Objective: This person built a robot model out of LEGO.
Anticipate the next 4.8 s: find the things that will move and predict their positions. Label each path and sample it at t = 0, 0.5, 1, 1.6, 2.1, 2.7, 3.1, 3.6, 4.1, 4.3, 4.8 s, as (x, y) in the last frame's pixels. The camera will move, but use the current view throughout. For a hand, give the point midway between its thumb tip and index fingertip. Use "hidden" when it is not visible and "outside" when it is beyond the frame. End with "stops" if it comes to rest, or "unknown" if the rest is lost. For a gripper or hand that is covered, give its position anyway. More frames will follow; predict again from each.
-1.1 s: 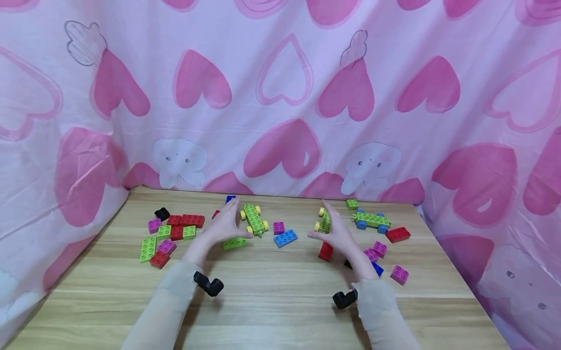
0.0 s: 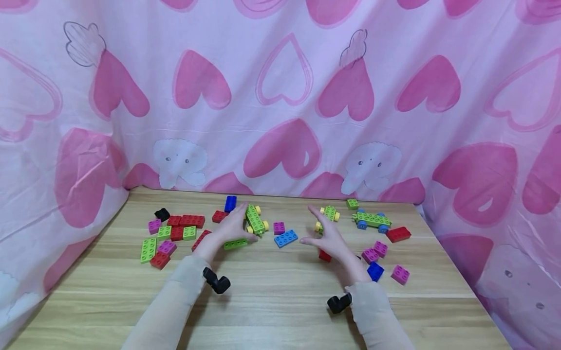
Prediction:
green LEGO car base with yellow wheels: (255, 219) (255, 219) (257, 221) (263, 222) (270, 233) (273, 250) (273, 261) (273, 273) stops
left hand: (252, 220) (254, 220) (256, 220) (262, 222) (269, 233) (273, 249) (273, 260) (274, 272) (271, 273) stops

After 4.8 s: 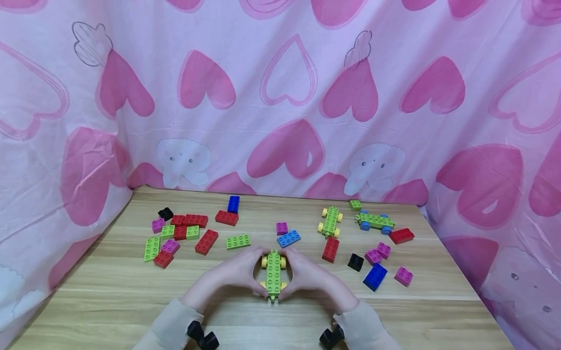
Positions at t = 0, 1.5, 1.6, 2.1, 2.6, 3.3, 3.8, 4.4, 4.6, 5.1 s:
magenta square LEGO brick: (282, 228) (282, 228) (282, 228) (282, 228) (281, 228) (280, 225) (277, 232) (276, 250) (276, 255) (275, 260)
right hand: (277, 276) (281, 228) (281, 226) (280, 225) (279, 228) (277, 224) (275, 234) (273, 254) (272, 259) (270, 264)

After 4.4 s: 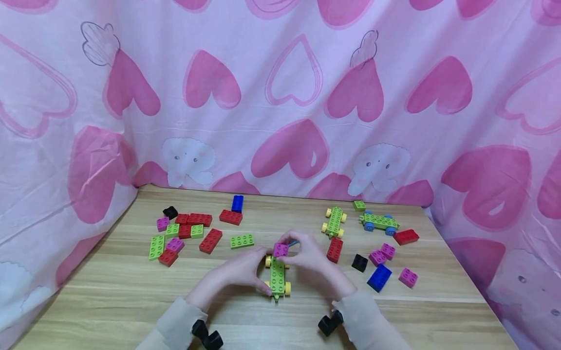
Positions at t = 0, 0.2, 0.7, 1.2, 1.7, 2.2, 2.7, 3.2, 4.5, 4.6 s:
magenta square LEGO brick: (280, 250) (280, 254) (280, 260) stops
right hand: (277, 254) (277, 259) (274, 264) (274, 265) (273, 264) (274, 264) (275, 265) (275, 265) (280, 263) (280, 263)

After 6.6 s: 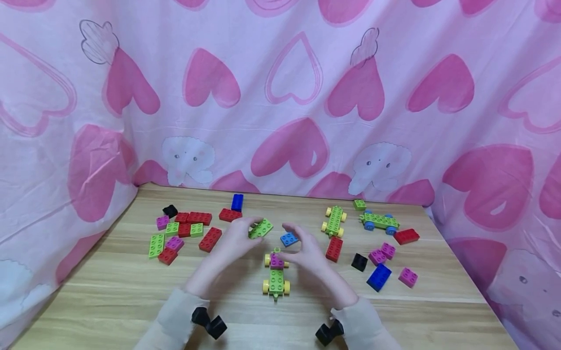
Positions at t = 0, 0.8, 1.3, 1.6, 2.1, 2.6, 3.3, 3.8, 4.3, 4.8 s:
lime green 2x4 LEGO plate: (261, 229) (277, 236) (277, 241) (279, 242) (283, 248) (282, 255) (280, 258) stops
left hand: (264, 230) (280, 237) (279, 234) (278, 234) (277, 247) (276, 254) (278, 259) (277, 260) (275, 264) (274, 268)
right hand: (279, 241) (277, 241) (277, 242) (278, 243) (283, 248) (281, 259) (278, 262) stops

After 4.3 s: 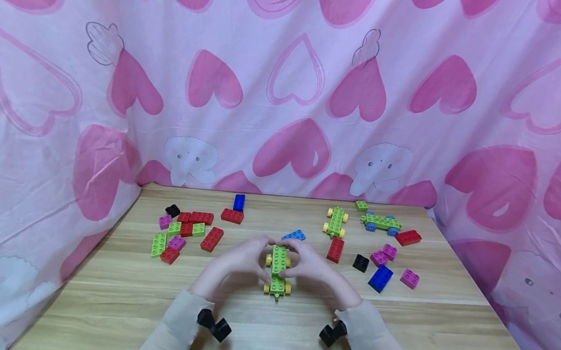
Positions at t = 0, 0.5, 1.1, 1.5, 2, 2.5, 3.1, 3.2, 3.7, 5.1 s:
left hand: (276, 264) (275, 268) (273, 269) (273, 272) (273, 273) (274, 272) (274, 273) (274, 273) (273, 272) (238, 248)

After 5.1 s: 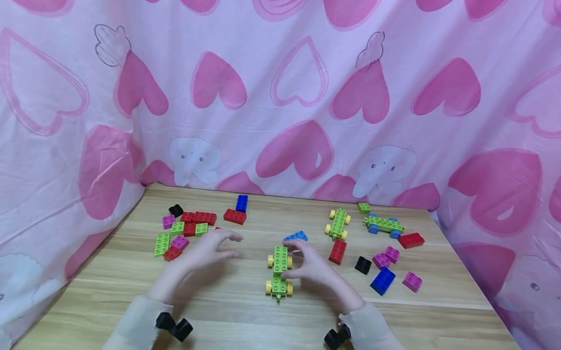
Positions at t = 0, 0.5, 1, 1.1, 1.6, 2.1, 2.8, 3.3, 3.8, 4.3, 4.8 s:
small red LEGO brick: (173, 254) (173, 254) (173, 254) (173, 254) (173, 254) (175, 256) (175, 260) (176, 260) (202, 245) (243, 239) (268, 239)
left hand: (240, 248) (199, 243) (183, 254) (182, 255) (177, 259) (179, 263) (179, 266) (178, 265) (205, 246) (247, 240) (273, 241)

